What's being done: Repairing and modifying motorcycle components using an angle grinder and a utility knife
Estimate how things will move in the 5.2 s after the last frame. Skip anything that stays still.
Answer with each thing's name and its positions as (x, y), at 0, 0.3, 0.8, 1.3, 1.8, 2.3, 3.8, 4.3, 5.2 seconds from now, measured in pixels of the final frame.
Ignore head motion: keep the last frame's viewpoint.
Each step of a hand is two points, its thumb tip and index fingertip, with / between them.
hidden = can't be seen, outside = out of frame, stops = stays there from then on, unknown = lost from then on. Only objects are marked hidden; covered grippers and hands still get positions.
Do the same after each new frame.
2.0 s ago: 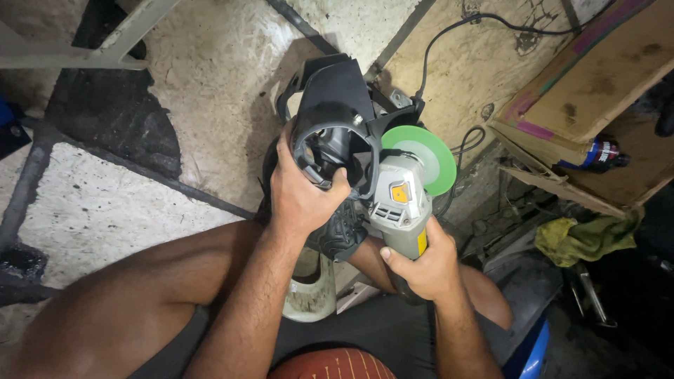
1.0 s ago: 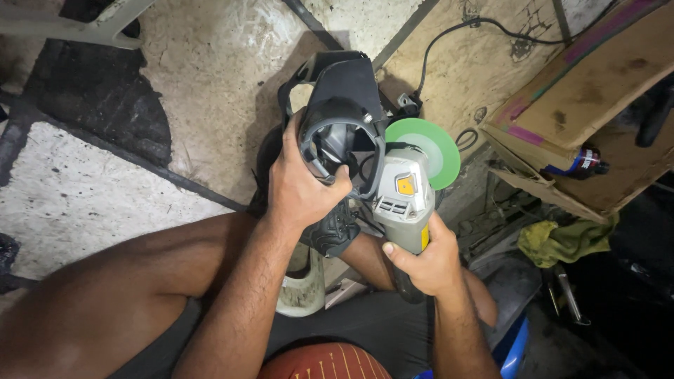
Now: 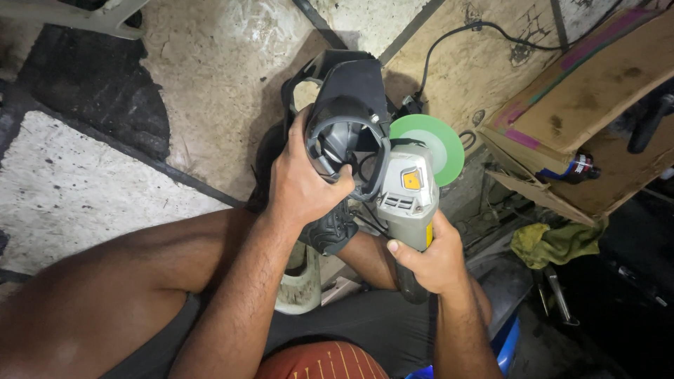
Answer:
angle grinder with green disc: (412, 194) (412, 194) (448, 190) (598, 277) outside outside (424, 210) (424, 204) hidden
black plastic motorcycle handlebar cover: (342, 114) (342, 114) (334, 115) (311, 96) (321, 181) (321, 181) (354, 156) (304, 298) outside
left hand: (346, 169)/(304, 105) (345, 171)/(305, 105) (339, 168)/(294, 108) (246, 138)/(255, 134) outside outside (315, 227)/(296, 217) outside outside
right hand: (392, 242)/(407, 209) (393, 243)/(407, 209) (423, 243)/(444, 213) (531, 314)/(561, 285) outside/(541, 372) outside (397, 218)/(425, 217) (402, 201)/(410, 202) outside

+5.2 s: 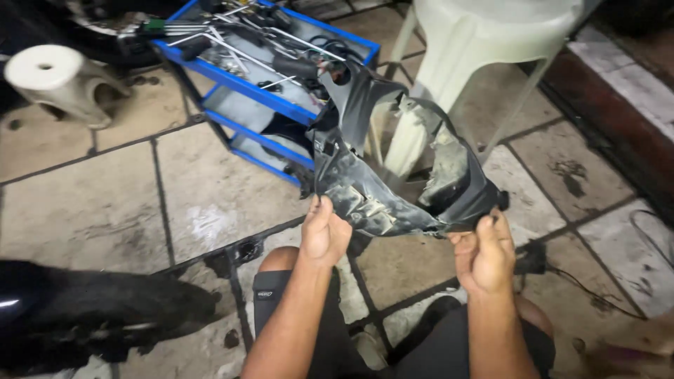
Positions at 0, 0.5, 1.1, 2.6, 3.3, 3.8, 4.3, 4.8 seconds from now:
black plastic motorcycle handlebar cover: (400, 163) (407, 198) (433, 223) (411, 213) (423, 228) (424, 240) (432, 208) (449, 213)
left hand: (325, 192)/(328, 184) (320, 196)/(315, 195) (373, 208)/(361, 178) (363, 195)/(350, 173) (343, 187)/(340, 199) (378, 216)/(379, 209) (379, 209)/(366, 214) (367, 194)/(360, 206)
right hand: (488, 223)/(485, 215) (493, 212)/(486, 213) (533, 233)/(527, 248) (493, 214)/(493, 207) (518, 223)/(511, 232) (494, 210)/(498, 210) (496, 216)/(478, 209) (497, 204)/(491, 205)

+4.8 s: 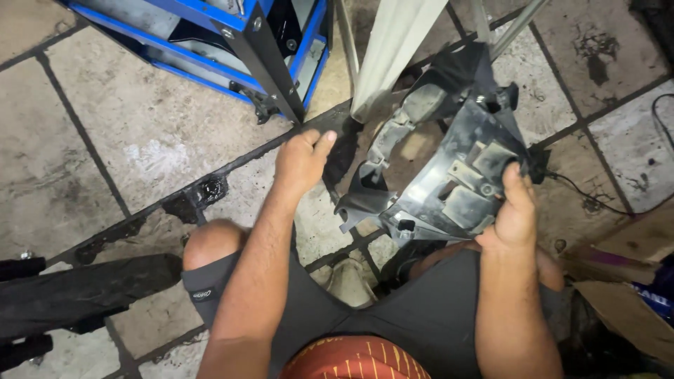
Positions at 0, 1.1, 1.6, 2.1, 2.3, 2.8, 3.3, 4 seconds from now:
black plastic motorcycle handlebar cover: (442, 158) (397, 158) (448, 152) (578, 99) (566, 103) outside hidden hidden
left hand: (332, 134)/(324, 149) (359, 160)/(358, 171) (406, 187)/(405, 165) unknown
right hand: (514, 155)/(505, 153) (422, 197)/(429, 167) (486, 143)/(499, 125) (637, 121)/outside (617, 126)/(653, 125) outside unknown

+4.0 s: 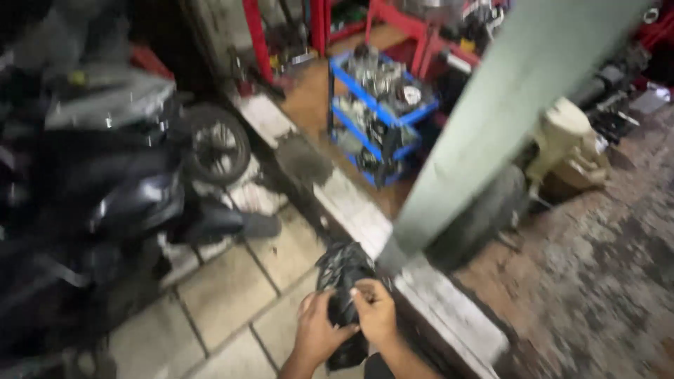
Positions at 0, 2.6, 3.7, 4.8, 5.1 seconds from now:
black plastic motorcycle handlebar cover: (345, 295) outside outside stops
left hand: (358, 323)/(335, 288) outside outside outside outside
right hand: (356, 286)/(358, 281) outside outside outside outside

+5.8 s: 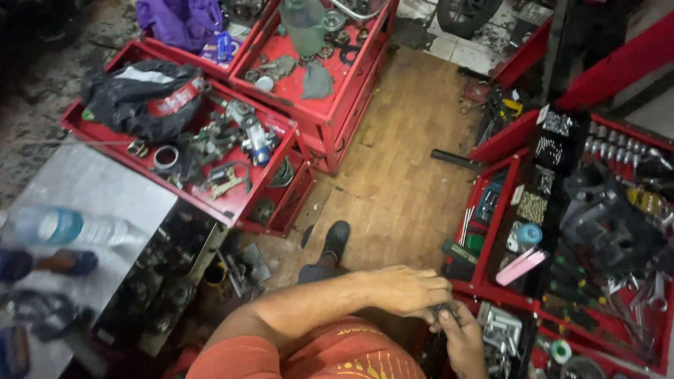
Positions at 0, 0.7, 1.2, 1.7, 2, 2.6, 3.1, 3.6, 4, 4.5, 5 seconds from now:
dark grey blade case: (442, 311) (421, 113) (359, 58) (358, 59) (369, 70) (352, 78) (370, 95) (385, 15) outside outside outside
left hand: (434, 323)/(445, 303) (424, 86)/(427, 78) (362, 45)/(355, 52) (356, 55)/(359, 60) (364, 65)/(361, 72) (342, 71)/(347, 77) (358, 90)/(364, 94) (398, 4)/(383, 12) outside outside outside
right hand: (444, 312)/(439, 306) (426, 137)/(424, 137) (413, 27)/(411, 23) outside outside outside outside outside outside outside outside

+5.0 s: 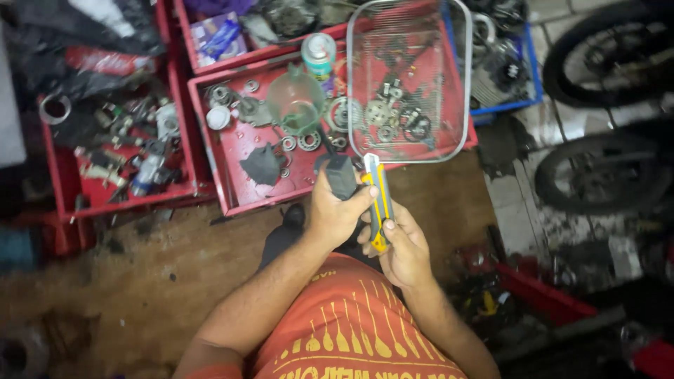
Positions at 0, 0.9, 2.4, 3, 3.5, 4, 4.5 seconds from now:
dark grey blade case: (341, 178) (329, 166) (418, 242) (433, 241) (457, 194) (432, 204) (430, 204)
yellow and grey utility knife: (377, 203) (346, 200) (425, 283) (428, 283) (454, 241) (432, 237) (426, 246)
utility knife blade with slider: hidden hidden hidden hidden (405, 301) outside outside
left hand: (371, 187)/(351, 174) (348, 189)/(338, 164) (432, 274)/(430, 247) (438, 273)/(445, 246) (468, 229)/(468, 208) (448, 224)/(444, 204) (447, 233)/(446, 210)
right hand: (387, 222)/(380, 202) (342, 224)/(339, 213) (399, 318)/(406, 300) (406, 308)/(406, 297) (397, 312)/(395, 305) outside outside

